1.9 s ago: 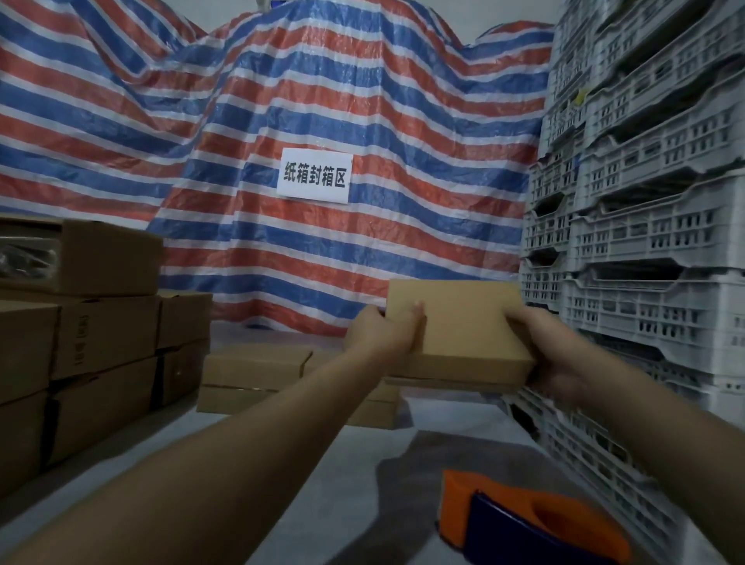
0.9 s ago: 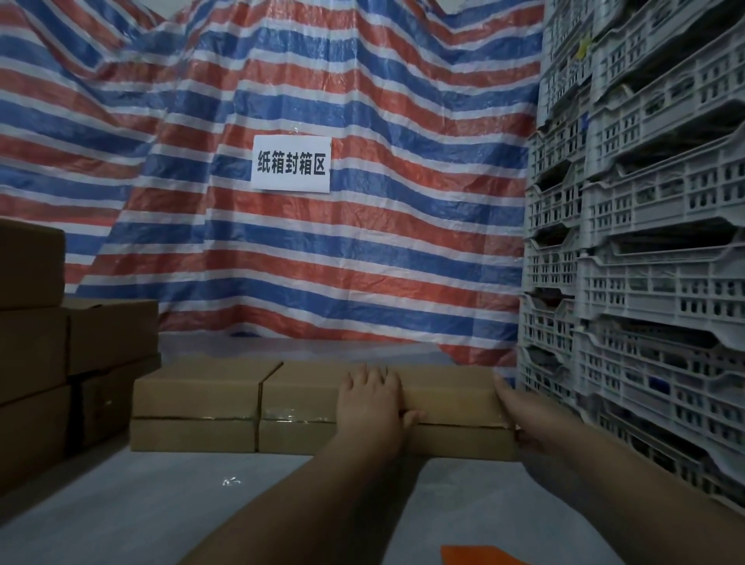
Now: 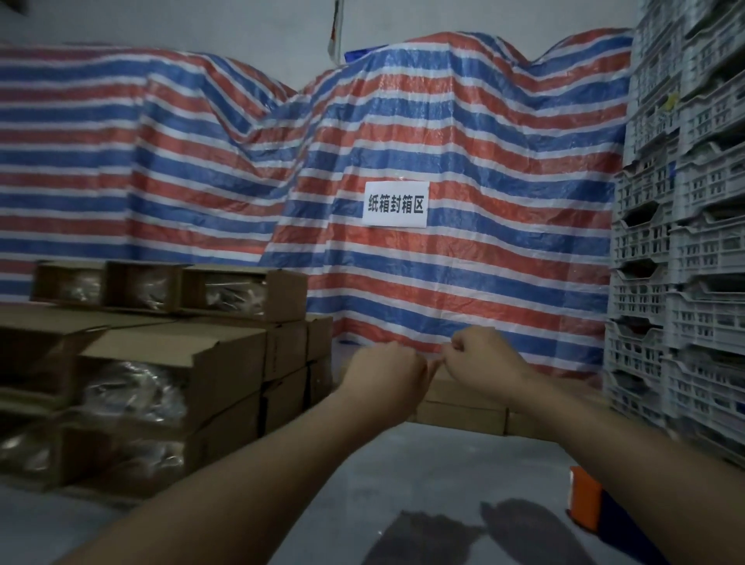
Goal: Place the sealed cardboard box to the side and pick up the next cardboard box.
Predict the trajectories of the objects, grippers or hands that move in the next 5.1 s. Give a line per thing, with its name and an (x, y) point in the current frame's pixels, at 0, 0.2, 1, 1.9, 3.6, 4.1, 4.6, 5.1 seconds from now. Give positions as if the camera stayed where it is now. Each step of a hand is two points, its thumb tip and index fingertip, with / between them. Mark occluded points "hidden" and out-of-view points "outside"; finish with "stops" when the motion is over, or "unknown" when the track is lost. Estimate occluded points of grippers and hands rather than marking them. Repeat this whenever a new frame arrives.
brown cardboard box: (244, 294) (244, 294) (259, 299) (267, 290) hidden hidden (451, 462) (452, 462)
left hand: (430, 361)/(430, 362) (345, 327)/(342, 328) (155, 284)/(153, 285) (194, 274)/(205, 242) unknown
right hand: (441, 347)/(448, 368) (382, 333)/(390, 360) (252, 269)/(272, 268) (279, 249)/(275, 261) unknown

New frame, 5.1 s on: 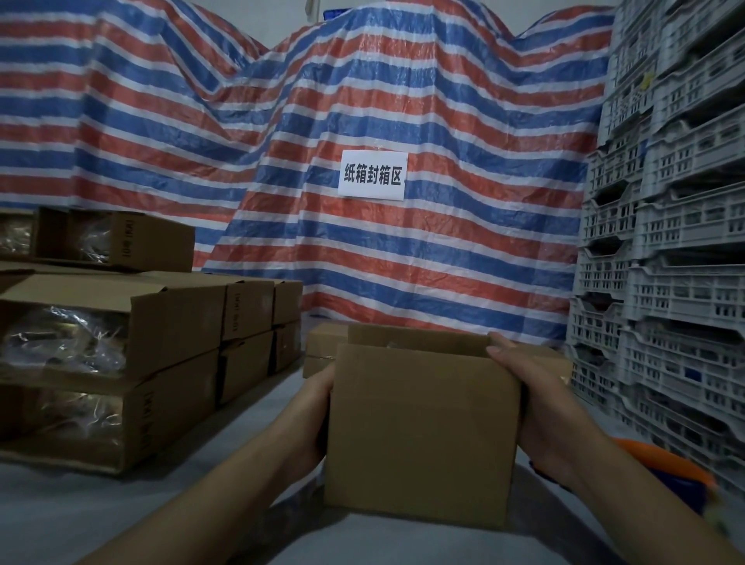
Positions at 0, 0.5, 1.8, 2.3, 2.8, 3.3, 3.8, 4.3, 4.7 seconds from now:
brown cardboard box: (423, 425) (421, 424) (420, 428) (425, 427) (428, 428) (425, 437) (425, 441) (425, 444) (428, 449)
left hand: (364, 369)/(385, 391) (357, 362)/(375, 356) (357, 347)/(386, 365) (337, 330)/(376, 349) (359, 337)/(382, 349) (356, 360)/(379, 361) (359, 360)/(362, 330) (353, 362)/(366, 370) (480, 378)/(462, 348)
right hand: (488, 343)/(472, 334) (535, 327)/(473, 332) (479, 361)/(465, 371) (473, 365)/(457, 377) (478, 369)/(465, 376) (487, 350)/(467, 368) (477, 373)/(477, 331) (472, 374)/(459, 375) (473, 368)/(456, 371)

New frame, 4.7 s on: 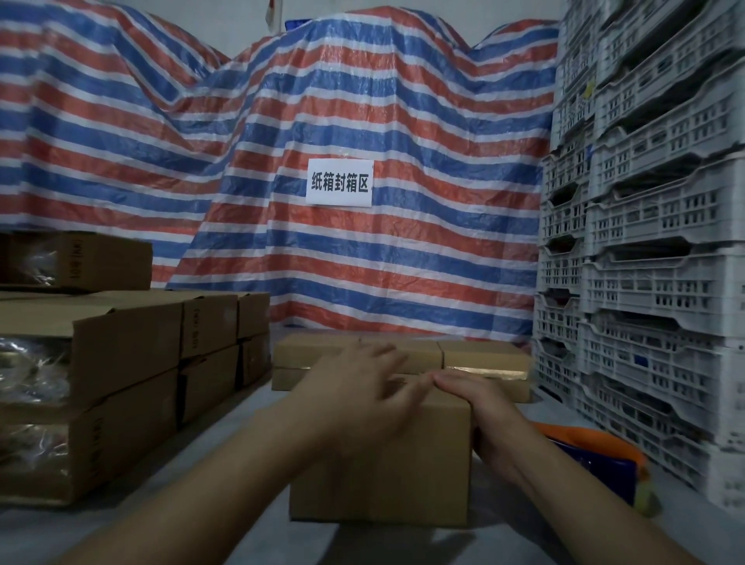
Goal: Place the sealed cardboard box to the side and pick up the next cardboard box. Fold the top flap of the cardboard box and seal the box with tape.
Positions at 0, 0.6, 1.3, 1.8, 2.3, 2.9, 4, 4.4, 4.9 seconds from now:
orange and blue tape dispenser: (596, 464) (566, 471) (496, 319) (425, 326) (418, 326) (414, 331) (425, 353) (419, 356) (417, 355)
left hand: (427, 380)/(415, 351) (432, 398)/(416, 374) (384, 331)/(400, 355) (327, 306)/(369, 336) (344, 302)/(364, 328) (342, 339)/(351, 335) (286, 377)/(295, 371) (285, 383)/(295, 378) (296, 397)/(301, 395)
right hand: (426, 370)/(411, 374) (517, 403)/(557, 434) (495, 261)/(495, 311) (413, 268)/(409, 306) (404, 278)/(396, 291) (389, 275)/(396, 312) (377, 313)/(397, 333) (373, 320)/(387, 336) (378, 324)/(387, 340)

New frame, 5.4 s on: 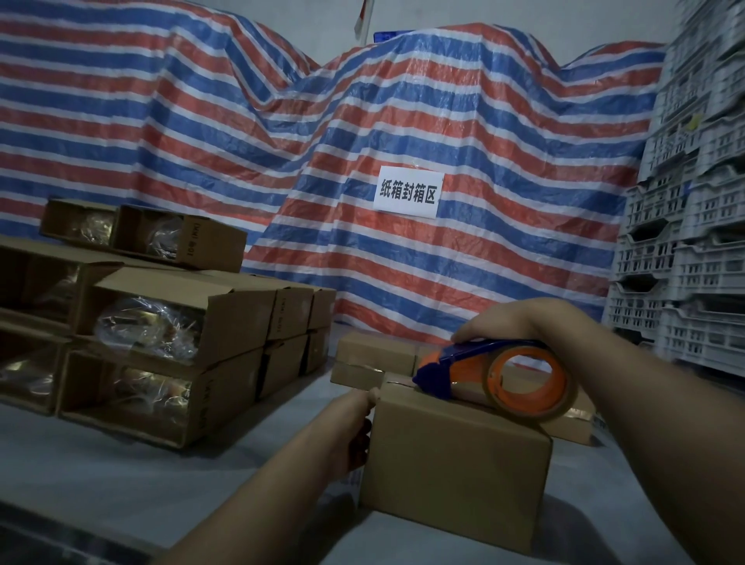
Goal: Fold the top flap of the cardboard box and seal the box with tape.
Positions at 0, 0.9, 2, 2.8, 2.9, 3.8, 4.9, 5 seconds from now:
brown cardboard box: (455, 464) (456, 464) (459, 465) (468, 471) (467, 470) (458, 461) stops
orange and blue tape dispenser: (498, 377) (507, 375) (594, 409) (638, 431) (632, 443) (648, 454) (657, 548) (658, 548)
left hand: (391, 407)/(395, 414) (392, 378)/(381, 395) (398, 360)/(384, 395) (502, 436)/(467, 412) (506, 441)/(468, 421) (567, 463)/(537, 426) (567, 468)/(546, 412) (566, 467)/(546, 412)
right hand: (460, 349)/(454, 356) (460, 329)/(481, 352) (527, 357)/(559, 373) (576, 369)/(614, 409) (572, 377)/(602, 416) (575, 391)/(612, 415) (608, 488)/(677, 536) (606, 483)/(672, 522)

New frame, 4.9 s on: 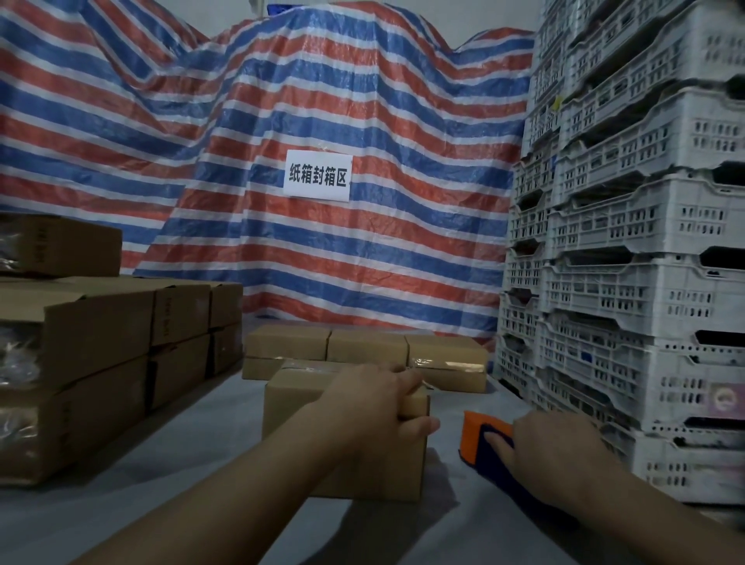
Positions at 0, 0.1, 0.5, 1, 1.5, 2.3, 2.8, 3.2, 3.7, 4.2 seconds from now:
brown cardboard box: (346, 432) (346, 431) (345, 431) (347, 433) (349, 433) (328, 429) (297, 396) (281, 408) (274, 393) (279, 375)
orange and blue tape dispenser: (518, 466) (519, 466) (535, 457) stops
left hand: (438, 416)/(426, 371) (437, 416)/(426, 371) (440, 413)/(430, 367) (438, 425)/(416, 377) (420, 377)/(409, 316) (283, 384)/(283, 362) (251, 346)/(247, 367) (225, 342)/(247, 368) (226, 345)/(225, 369) (225, 342)/(223, 372)
right hand: (479, 426)/(528, 452) (477, 422)/(524, 443) (433, 349)/(423, 358) (409, 408)/(407, 413) (420, 347)/(396, 358) (390, 382)/(390, 353) (343, 353)/(339, 369) (346, 355)/(326, 385) (293, 373)/(308, 361) (295, 375)/(305, 372)

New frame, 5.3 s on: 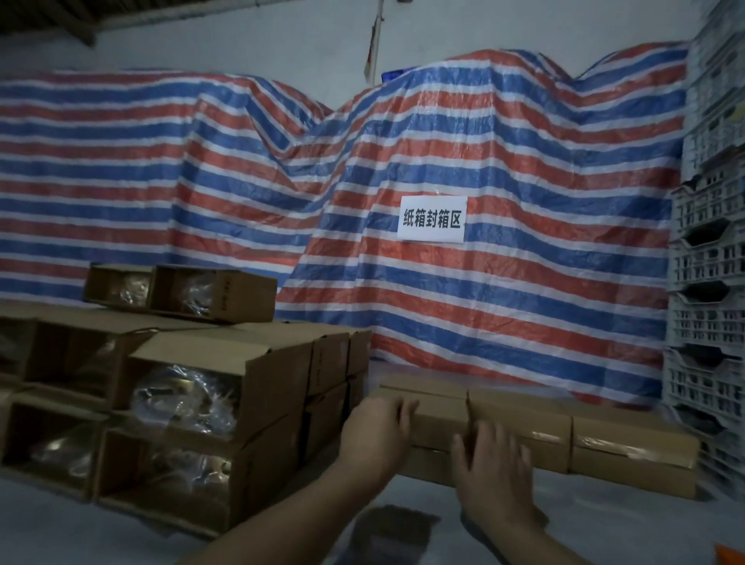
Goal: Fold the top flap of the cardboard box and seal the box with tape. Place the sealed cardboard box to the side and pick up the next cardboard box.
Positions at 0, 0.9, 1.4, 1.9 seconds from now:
brown cardboard box: (424, 436) hidden hidden (390, 400)
brown cardboard box: (213, 294) (208, 293) (202, 297) (229, 255)
left hand: (410, 394)/(407, 418) (177, 256)/(164, 273) (162, 285)/(161, 276) (173, 220)/(174, 201)
right hand: (455, 432)/(466, 437) (212, 263)/(241, 259) (221, 280)/(227, 277) (259, 213)/(259, 221)

